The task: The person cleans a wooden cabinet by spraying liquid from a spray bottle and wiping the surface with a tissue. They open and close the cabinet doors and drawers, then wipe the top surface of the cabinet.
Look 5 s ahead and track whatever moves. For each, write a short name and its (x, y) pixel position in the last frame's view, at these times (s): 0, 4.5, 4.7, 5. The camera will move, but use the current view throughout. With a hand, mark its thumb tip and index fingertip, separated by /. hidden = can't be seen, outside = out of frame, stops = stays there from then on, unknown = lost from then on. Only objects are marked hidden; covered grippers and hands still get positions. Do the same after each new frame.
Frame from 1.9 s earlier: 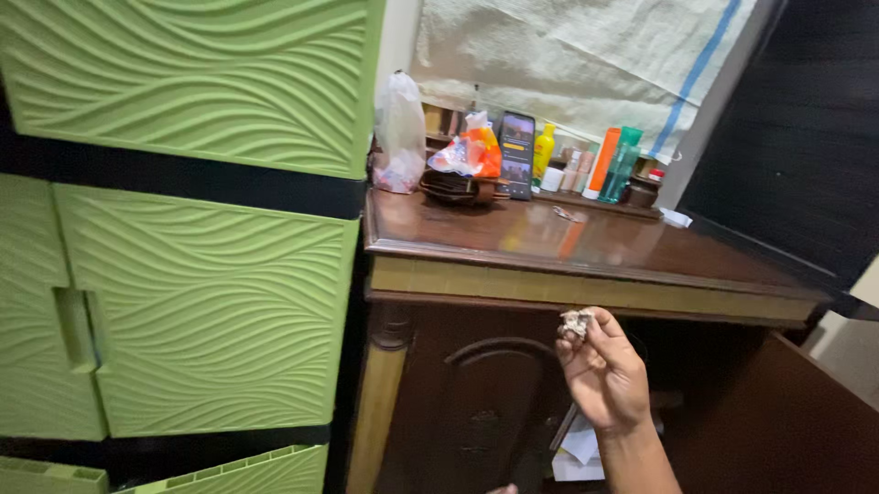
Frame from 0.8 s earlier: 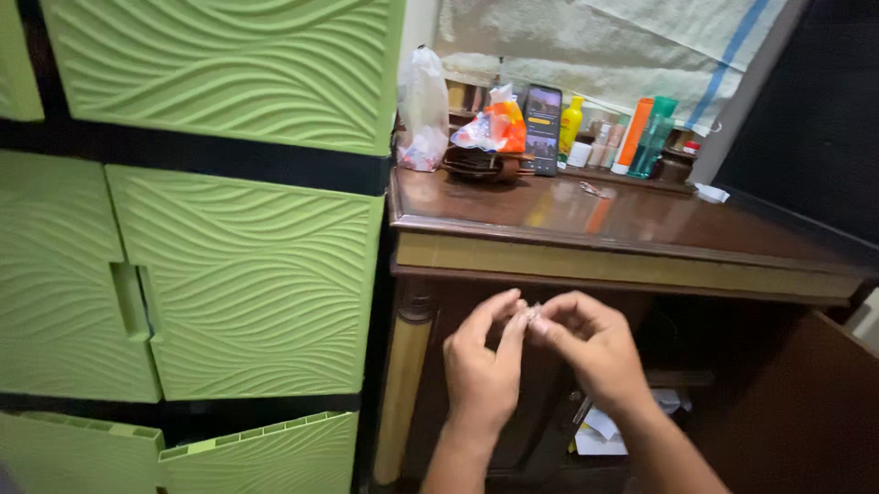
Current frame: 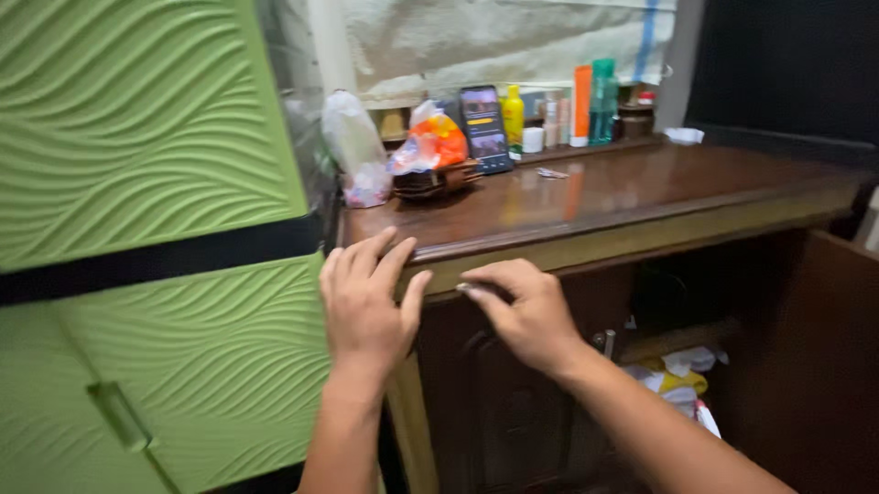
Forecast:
right hand: (474, 293)/(471, 275) outside outside outside

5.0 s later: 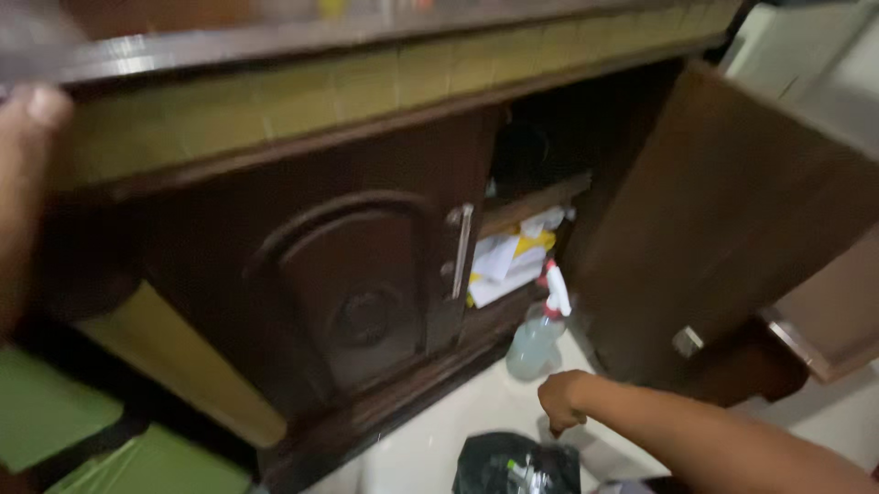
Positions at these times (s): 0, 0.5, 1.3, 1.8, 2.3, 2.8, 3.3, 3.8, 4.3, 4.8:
clear spray bottle with red and white trigger: (537, 336) (537, 336) (565, 344) (678, 432) (694, 413) stops
dark wooden cabinet door: (707, 233) (707, 233) (707, 233) (707, 233) (729, 238) (651, 233) (566, 192) (563, 174) (560, 97) (582, 70)
left hand: (109, 179)/(92, 160) (132, 173)/(121, 160) (84, 141)/outside (99, 126)/(11, 63) (116, 107)/(18, 61) (106, 104)/outside (99, 115)/outside (129, 102)/outside (496, 65)/outside (509, 55)/outside
right hand: (559, 428)/(570, 411) (615, 288)/(606, 279) (579, 319)/(575, 317) (712, 416)/(696, 410) (801, 298)/(832, 297) (668, 287)/(686, 255) (530, 224)/(532, 197) (511, 218)/(526, 194) (539, 201)/(527, 192) (547, 230)/(563, 234)

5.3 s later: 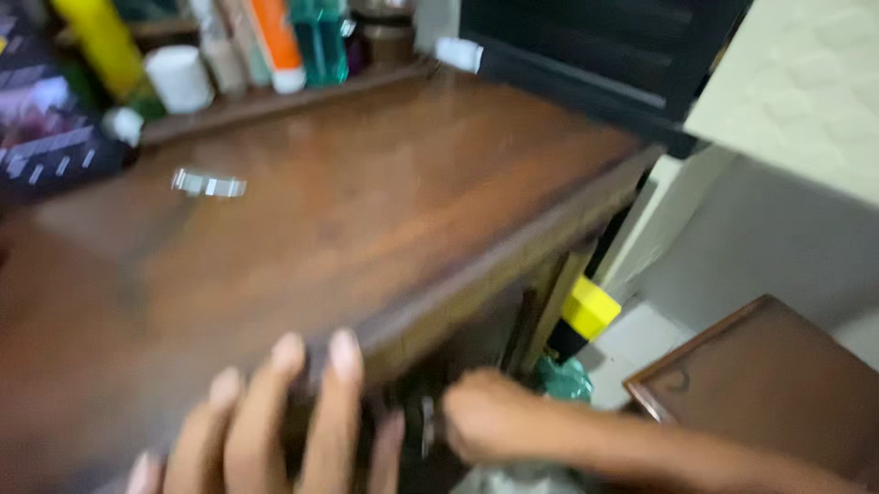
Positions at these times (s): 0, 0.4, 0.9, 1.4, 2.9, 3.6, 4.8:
dark wooden cabinet door: (481, 357) (407, 386) stops
cream diamond-patterned plastic door: (803, 89) (803, 89) (630, 70) (601, 69) (573, 82) (568, 79) (520, 151)
cream plastic door with latch: hidden (758, 40) (758, 40) (758, 40) (690, 65) (662, 61) (607, 128)
left hand: (407, 388)/(357, 332) (431, 291)/(406, 204) (386, 327)/(329, 255) (391, 327)/(353, 241) (550, 195)/(541, 149) (553, 193)/(545, 147) (549, 199)/(551, 138)
right hand: (464, 434)/(478, 430) (540, 347)/(534, 310) (617, 245)/(605, 192) (593, 177)/(608, 130) (674, 149)/(719, 124) (642, 129)/(656, 113) (620, 231)/(611, 182)

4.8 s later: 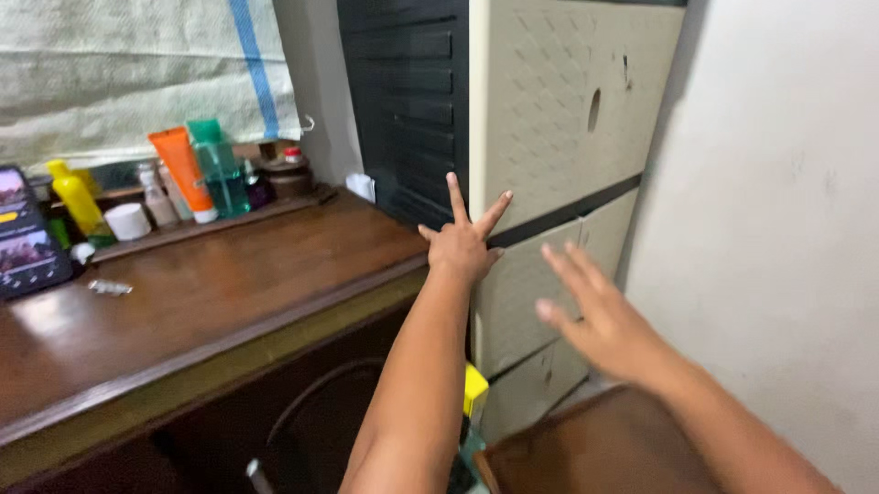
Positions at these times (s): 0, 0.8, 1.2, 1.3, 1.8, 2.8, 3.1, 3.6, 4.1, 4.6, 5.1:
left hand: (499, 259)/(508, 194) outside outside outside outside outside outside outside (268, 473)/(254, 479) (261, 469)/(256, 472) (232, 491)/(239, 462)
right hand: (547, 313)/(553, 254) outside outside outside outside outside outside outside outside outside outside

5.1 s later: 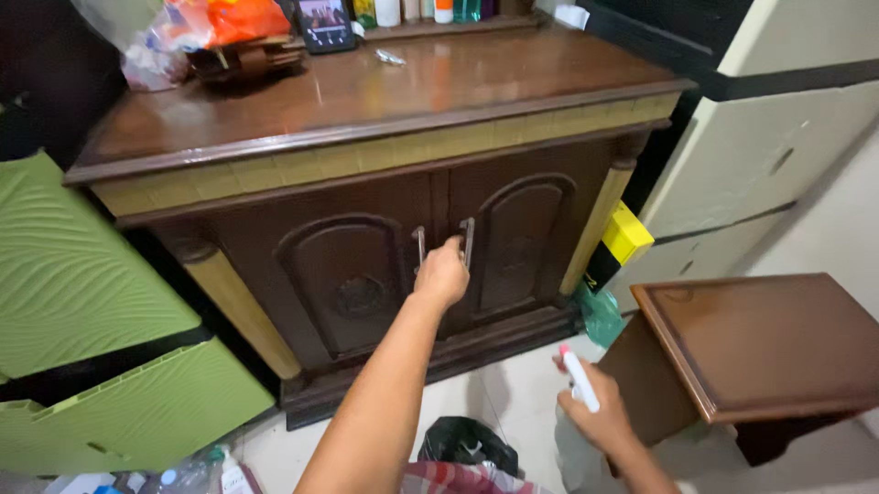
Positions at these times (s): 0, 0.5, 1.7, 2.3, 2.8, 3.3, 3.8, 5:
clear spray bottle with red and white trigger: (580, 428) (560, 438) (605, 461) (605, 413) (603, 372) (562, 386) (599, 440) (594, 430)
brown wooden stool: (762, 343) (762, 343) (762, 343) (762, 343) (762, 343) (762, 343) (762, 343) (797, 351)
left hand: (457, 257)/(458, 241) (447, 268)/(456, 234) (458, 268)/(457, 238) (459, 269)/(459, 239) (461, 271)/(458, 237) (458, 276)/(454, 236) (473, 288)/(460, 245) (638, 351)/(601, 317)
right hand: (563, 394)/(560, 360) (533, 389)/(533, 377) (585, 412)/(586, 405) (598, 365)/(600, 345) (614, 311)/(608, 282) (553, 344)/(547, 326) (589, 404)/(597, 375) (809, 435)/(788, 429)

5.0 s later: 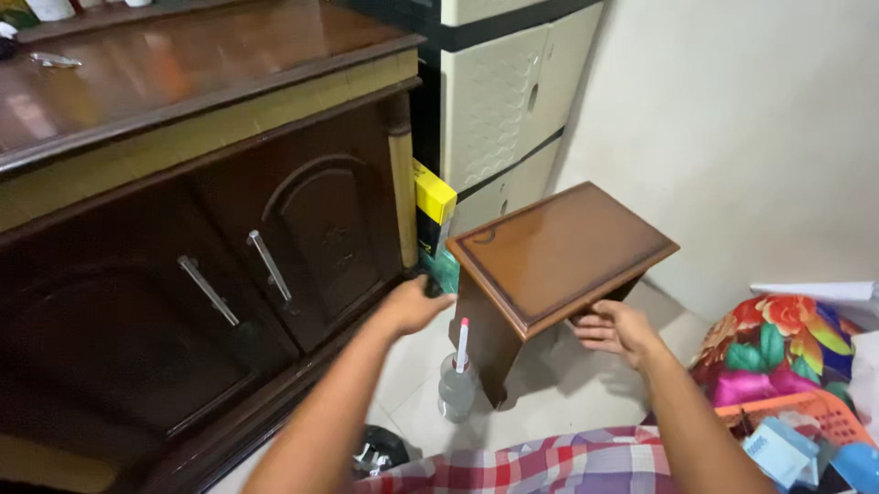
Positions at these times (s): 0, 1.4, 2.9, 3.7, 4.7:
brown wooden stool: (560, 254) (564, 283) (470, 342) stops
orange and white plastic packet: outside outside outside outside (107, 90)
left hand: (454, 297)/(424, 277) (380, 246)/(371, 236) (289, 236)/(292, 240) outside (12, 144)/outside
right hand: (594, 313)/(584, 314) (599, 275)/(607, 259) (348, 384)/(345, 383) (144, 227)/(83, 118) (224, 62)/outside

